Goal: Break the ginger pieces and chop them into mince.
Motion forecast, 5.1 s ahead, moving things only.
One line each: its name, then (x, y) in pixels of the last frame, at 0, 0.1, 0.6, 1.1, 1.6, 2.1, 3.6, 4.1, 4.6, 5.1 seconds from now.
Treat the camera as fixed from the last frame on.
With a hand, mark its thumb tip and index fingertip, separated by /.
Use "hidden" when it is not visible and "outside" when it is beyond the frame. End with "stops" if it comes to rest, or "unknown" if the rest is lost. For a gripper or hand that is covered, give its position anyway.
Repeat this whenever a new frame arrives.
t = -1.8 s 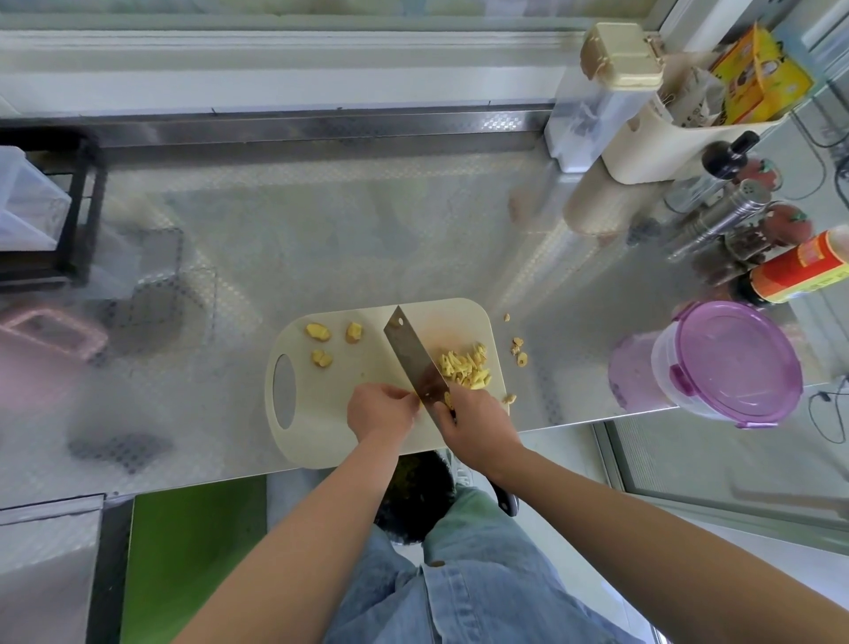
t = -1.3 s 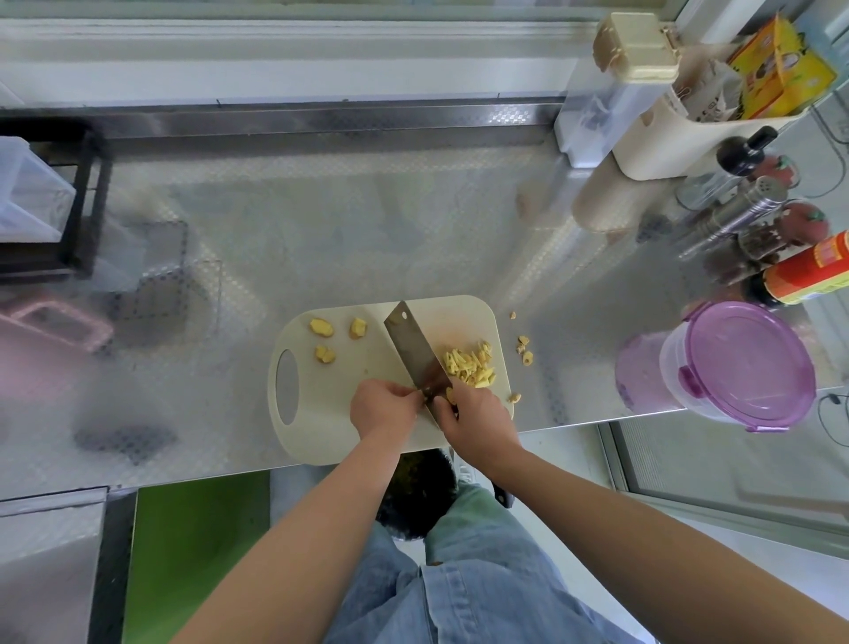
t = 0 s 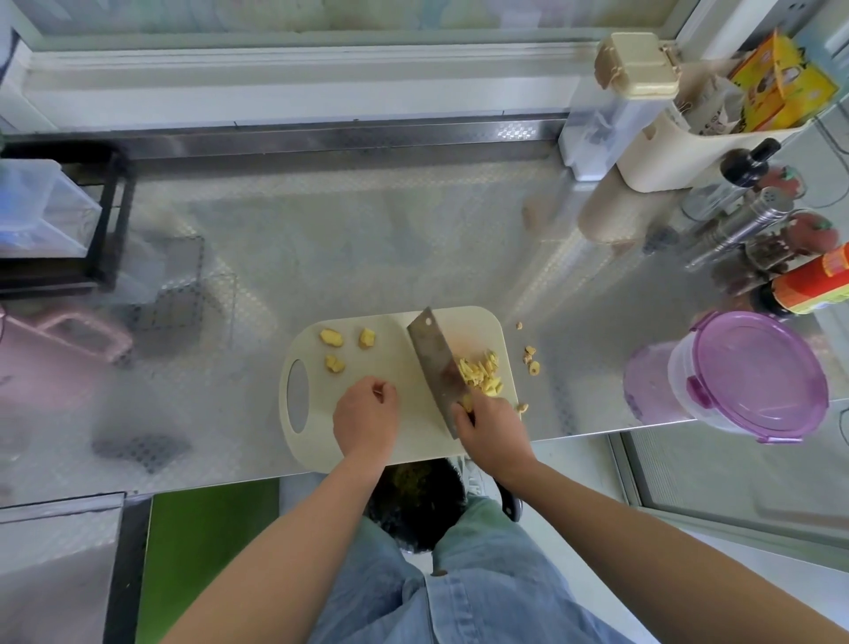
steel cleaver with black handle: (442, 368) (459, 354) (443, 336) (441, 341) (433, 368) (427, 366) (436, 363) (431, 365) (422, 361) (423, 356)
stubby ginger piece: (367, 339) (367, 339) (371, 333) (376, 339) (422, 395) (430, 405) (423, 393) stops
left hand: (383, 383)/(388, 395) (377, 376)/(383, 387) (358, 326)/(356, 331) (371, 334)/(369, 334) (423, 391)/(419, 392) (424, 393)/(419, 398) (422, 397)/(422, 382) (414, 388)/(412, 392) stops
right hand: (458, 402)/(468, 419) (472, 388)/(480, 405) (459, 369)/(471, 382) (460, 372)/(472, 386) (457, 401)/(470, 413) (447, 399)/(457, 408) (462, 395)/(472, 410) (457, 395)/(468, 411) (447, 395)/(456, 406) (446, 388)/(456, 401)

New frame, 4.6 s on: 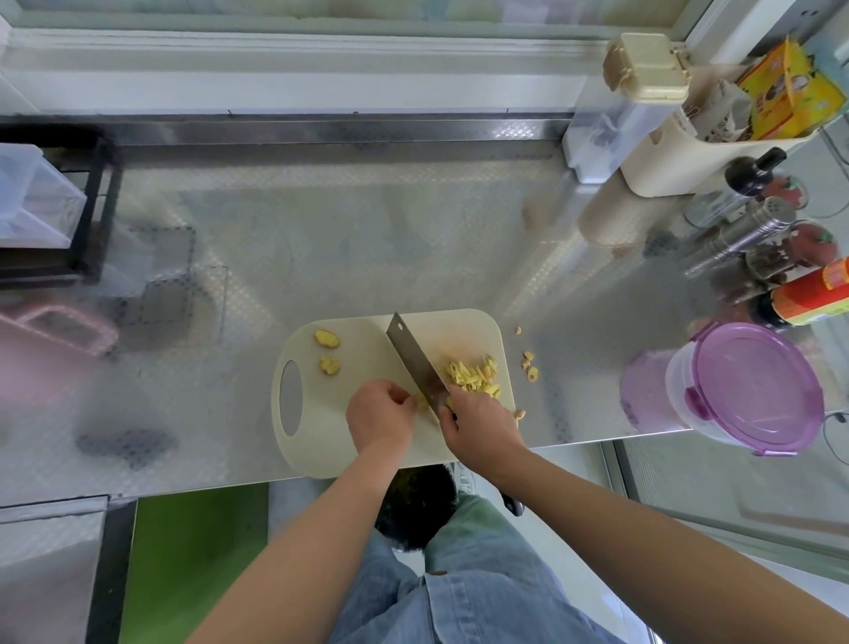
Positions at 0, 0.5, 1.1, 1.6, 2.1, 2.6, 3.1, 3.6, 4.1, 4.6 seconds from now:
right hand: (444, 401)/(453, 412) (443, 394)/(453, 407) (441, 387)/(449, 398) (441, 400)/(450, 411) (437, 388)/(445, 397) (437, 400)/(446, 409) (439, 394)/(446, 401) (433, 401)/(444, 409) stops

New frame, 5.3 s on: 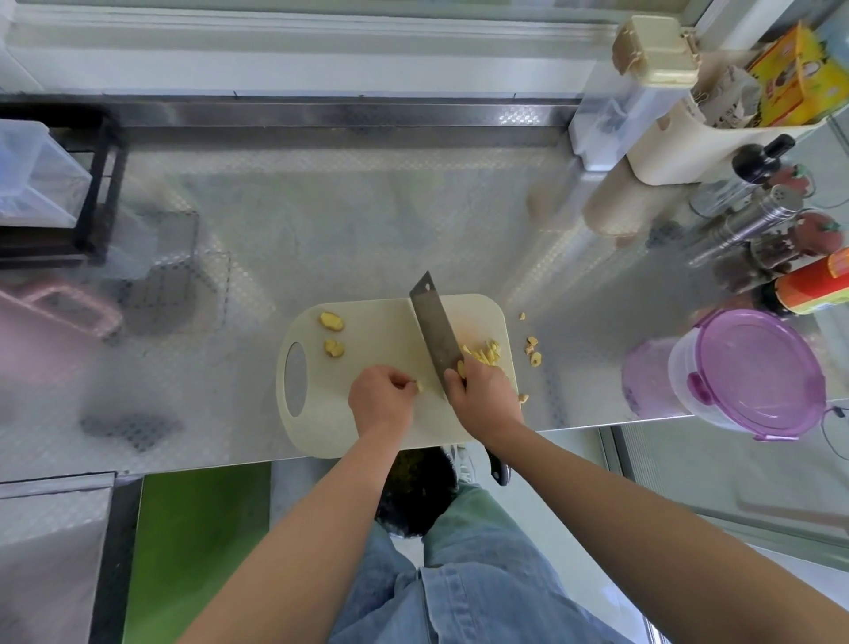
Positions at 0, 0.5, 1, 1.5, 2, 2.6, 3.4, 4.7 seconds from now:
steel cleaver with black handle: (438, 332) (419, 346) (413, 345) (412, 345) (445, 334) (437, 339) (427, 337) (418, 316)
oblong ginger piece: (332, 320) (332, 320) (332, 320) (332, 320) (332, 320) (332, 320) (332, 320) (393, 334)
left hand: (414, 382)/(412, 381) (411, 380)/(413, 381) (410, 381)/(413, 381) (411, 381)/(414, 382) (411, 380)/(412, 383) (390, 376)/(396, 381) (376, 377)/(376, 378) (401, 337)/(387, 337)
right hand: (452, 368)/(461, 380) (439, 384)/(452, 397) (431, 382)/(442, 395) (430, 383)/(441, 391) (460, 368)/(469, 373) (451, 374)/(458, 386) (439, 370)/(450, 383) (434, 349)/(450, 365)

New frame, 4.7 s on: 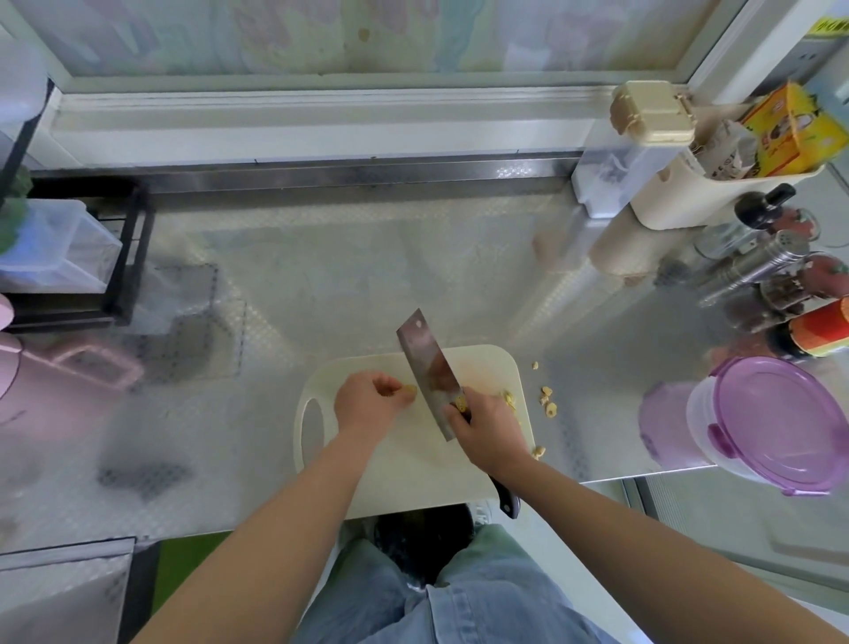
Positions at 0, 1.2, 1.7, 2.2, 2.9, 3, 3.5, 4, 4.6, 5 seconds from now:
steel cleaver with black handle: (432, 370) (421, 401) (424, 389) (413, 393) (418, 395) (418, 397) (428, 379) (419, 399) (412, 390) (418, 398)
oblong ginger piece: (409, 390) (428, 439) stops
left hand: (416, 392)/(402, 392) (424, 434)/(422, 440) (427, 434)/(421, 440) (426, 433)/(423, 439) (427, 434)/(421, 442) (426, 434)/(422, 442) (427, 430)/(416, 442) (420, 438)/(417, 455) stops
right hand: (449, 404)/(466, 421) (447, 435)/(453, 439) (450, 422)/(457, 425) (440, 428)/(449, 435) (440, 428)/(449, 430) (441, 429)/(448, 429) (444, 413)/(457, 429) (442, 434)/(453, 439) (437, 425)/(446, 435) (439, 434)/(448, 439)

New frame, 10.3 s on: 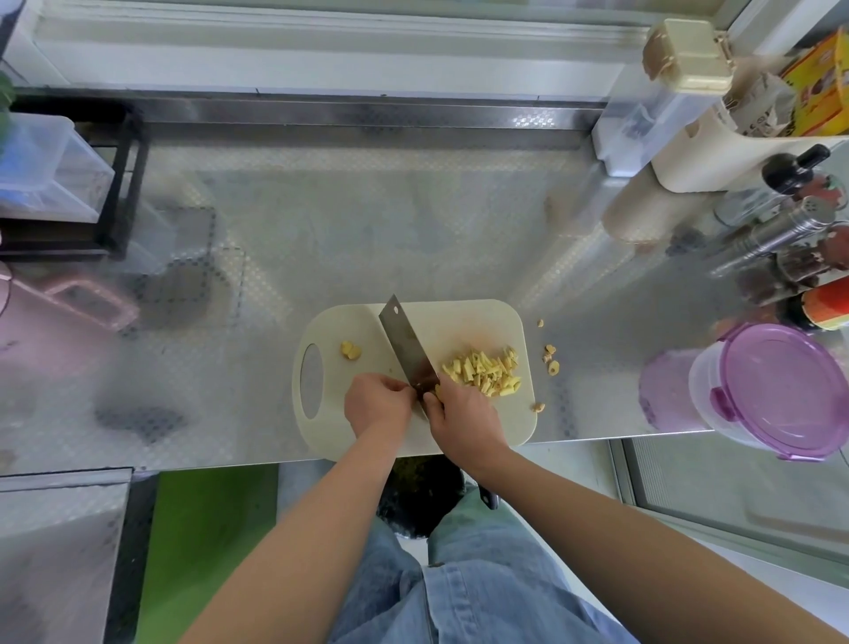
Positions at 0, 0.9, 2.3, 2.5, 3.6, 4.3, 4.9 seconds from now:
steel cleaver with black handle: (410, 348) (445, 335) (416, 343) (416, 342) (420, 348) (420, 353) (421, 357)
knobbly ginger piece: (350, 349) (345, 346) (382, 370) (382, 366) (400, 383) (418, 391) (417, 393)
left hand: (410, 389)/(414, 390) (348, 344)/(335, 341) (383, 371)/(383, 360) (382, 368)/(385, 354) (403, 383)/(400, 372) (412, 383)/(411, 385) (413, 387)/(413, 391)
right hand: (428, 391)/(436, 396) (457, 368)/(466, 387) (433, 372)/(450, 387) (435, 375)/(453, 391) (438, 381)/(453, 397) (439, 390)/(453, 400) (439, 391)/(453, 405)

